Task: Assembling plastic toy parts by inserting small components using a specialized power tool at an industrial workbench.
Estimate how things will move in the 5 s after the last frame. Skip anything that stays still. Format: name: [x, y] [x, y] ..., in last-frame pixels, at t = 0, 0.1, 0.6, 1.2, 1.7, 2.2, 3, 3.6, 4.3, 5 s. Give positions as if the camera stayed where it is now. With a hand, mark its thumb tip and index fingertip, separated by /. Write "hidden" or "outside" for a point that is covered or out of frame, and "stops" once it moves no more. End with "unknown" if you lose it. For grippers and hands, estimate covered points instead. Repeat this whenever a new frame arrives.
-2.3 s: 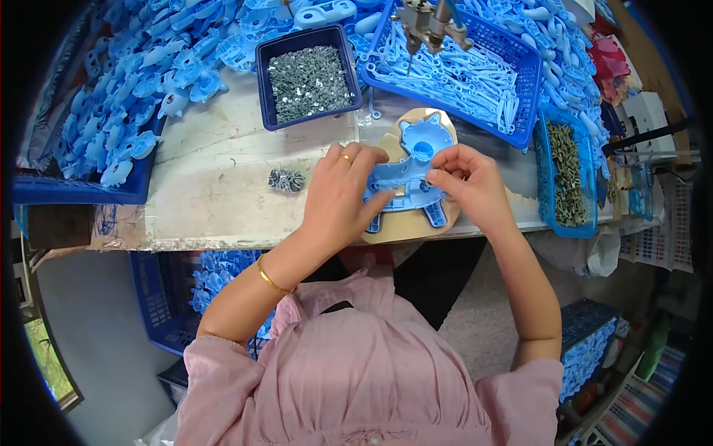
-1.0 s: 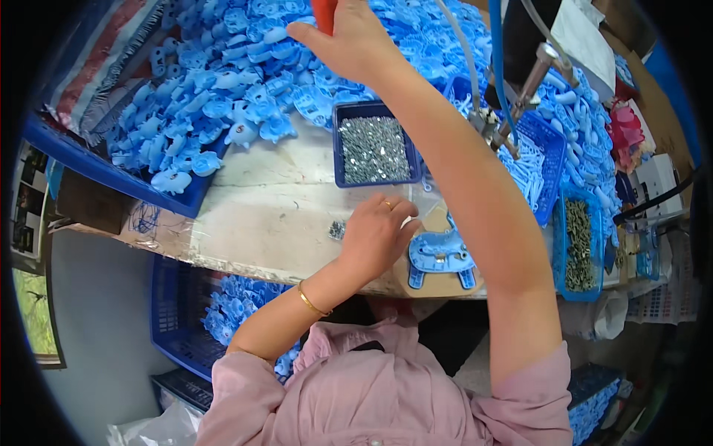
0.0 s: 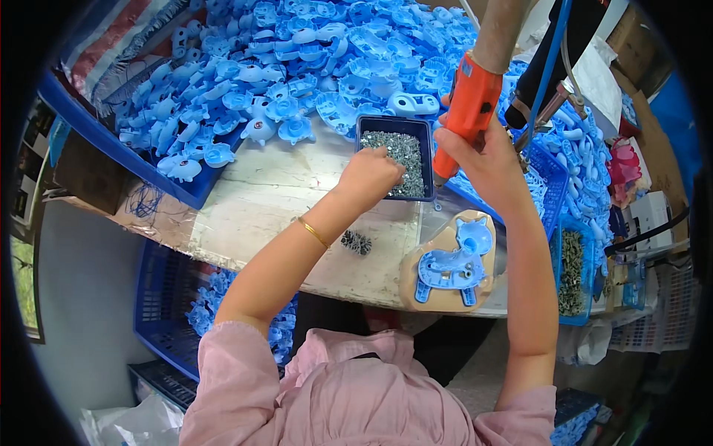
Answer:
blue toy body half with legs: [453, 266] [453, 266] [453, 266] [453, 266] [447, 275] [446, 275] [465, 264] [469, 261] [315, 329] hidden
orange electric screwdriver: [468, 108] [467, 110] [486, 124] [510, 168] [493, 197] [492, 200] [357, 70] stops
black screw-feeding power driver: [546, 78] [546, 78] [546, 78] [546, 78] [546, 78] [546, 78] [545, 162] [578, 213] [523, 27] [523, 27]
left hand: [393, 182]/[388, 179] [401, 184]/[390, 180] [428, 223]/[418, 212] [440, 266]/[432, 248] [437, 291]/[434, 246] [434, 288]/[435, 242] [446, 301]/[456, 275] [452, 291]/[456, 277] [276, 351]/[273, 336] [475, 294]/[498, 264]
right hand: [438, 133]/[448, 101] [439, 135]/[445, 104] [448, 159]/[442, 129] [451, 205]/[449, 183] [450, 221]/[446, 206] [446, 221]/[451, 211] [560, 105]/[555, 47] [552, 203]/[571, 155] [576, 186]/[581, 184] [502, 279]/[497, 270]

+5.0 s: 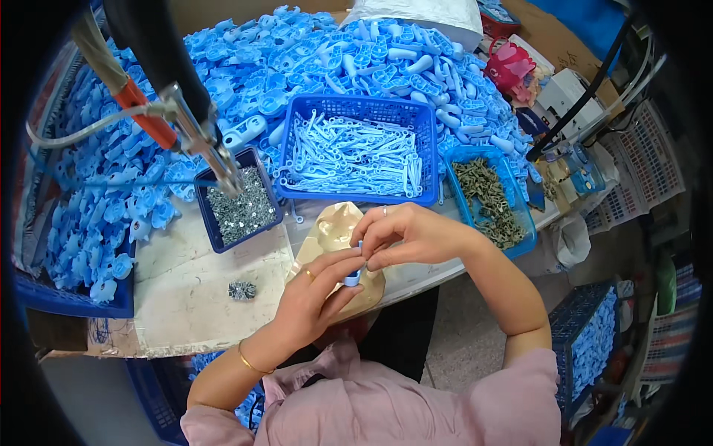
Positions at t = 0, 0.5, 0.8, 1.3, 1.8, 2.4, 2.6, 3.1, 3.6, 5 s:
orange electric screwdriver: [143, 113] [143, 113] [143, 113] [143, 113] [143, 113] [231, 93] [230, 82] [239, 84] [275, 88] [263, 90]
blue plastic toy leg: [352, 274] [310, 285] [314, 291] [309, 284] [314, 300] stops
blue plastic toy leg: hidden hidden hidden [378, 229] [359, 284] stops
bunch of blue toy shells: hidden hidden hidden hidden hidden hidden hidden [149, 127] [144, 199] [139, 221]
left hand: [355, 294]/[358, 256] [315, 315]/[325, 293] [323, 322]/[326, 297] [321, 319]/[323, 296] [301, 311]/[303, 292] [194, 214]/[198, 197] [170, 184]/[174, 163] [162, 152]/[160, 118] [158, 233]/[158, 190] [113, 199]/[111, 188]
right hand: [379, 265]/[372, 258] [469, 89]/[472, 87] [455, 92]/[463, 82] [388, 214]/[372, 202] [359, 281]/[346, 268] [176, 216]/[184, 105] [192, 186]/[207, 84] [227, 167]/[238, 85] [249, 142]/[251, 76] [254, 173]/[236, 128]

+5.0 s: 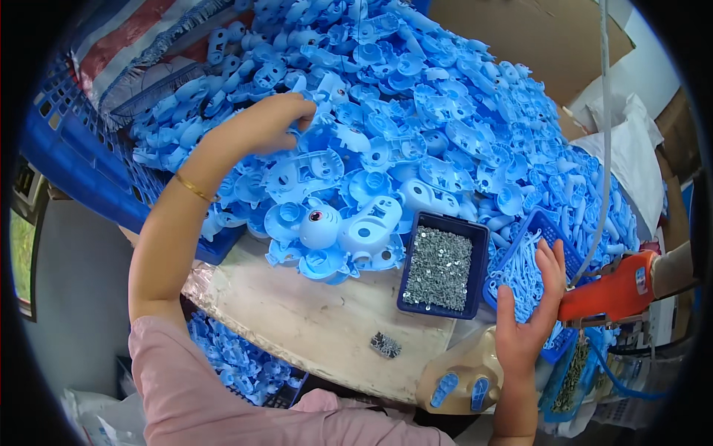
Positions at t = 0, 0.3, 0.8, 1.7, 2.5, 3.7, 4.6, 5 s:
orange electric screwdriver: [606, 293] [610, 299] [612, 300] [605, 292] [615, 270] [560, 233] stops
blue toy animal body shell: hidden hidden hidden hidden hidden [345, 170] [543, 408] [488, 393]
left hand: [287, 136]/[295, 123] [382, 120]/[399, 74] [412, 141]/[442, 119] [373, 82]/[398, 69] [365, 132]/[399, 86] [313, 140]/[329, 111] [436, 392]/[449, 360] [436, 393]/[462, 354]
right hand: [508, 291]/[538, 253] [507, 301]/[535, 265] [515, 305]/[542, 269] [505, 314]/[529, 279] [517, 293]/[553, 251] [463, 300]/[474, 264] [530, 414]/[557, 395] [458, 397]/[459, 383]

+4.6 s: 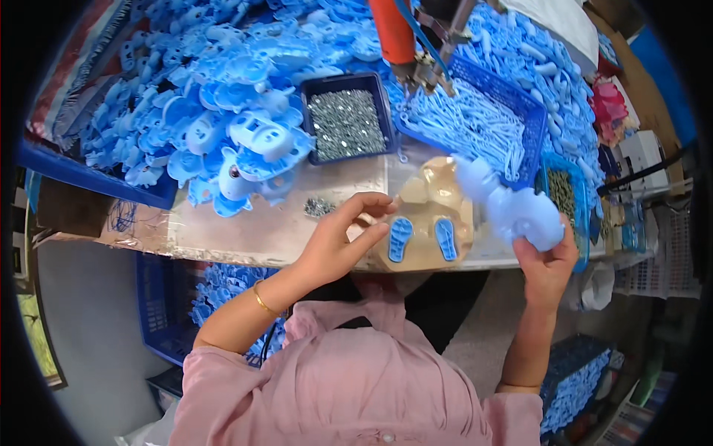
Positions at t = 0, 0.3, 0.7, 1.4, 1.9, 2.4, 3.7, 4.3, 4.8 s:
blue toy animal body shell: [510, 206] [429, 209] [428, 211] [438, 213] [443, 212] [434, 207] stops
thin light-blue link rod: hidden hidden hidden [488, 120] [514, 156] [446, 197] [452, 217] [456, 218] [461, 230]
small metal spring: hidden hidden hidden hidden hidden hidden [557, 204] [561, 207] [501, 213]
left hand: [385, 239]/[385, 200] [399, 253]/[400, 192] [397, 256]/[399, 196] [424, 245]/[435, 203] [460, 237]/[470, 206] [453, 194]/[451, 187] [454, 223]/[457, 223] [457, 226]/[459, 226] [459, 235]/[462, 234]
right hand: [512, 240]/[534, 206] [425, 250]/[415, 230] [429, 258]/[411, 233] [486, 125]/[490, 122] [514, 143]/[515, 139] [570, 200]/[572, 195] [555, 205]/[557, 202] [564, 206]/[562, 199] [504, 218]/[505, 208]

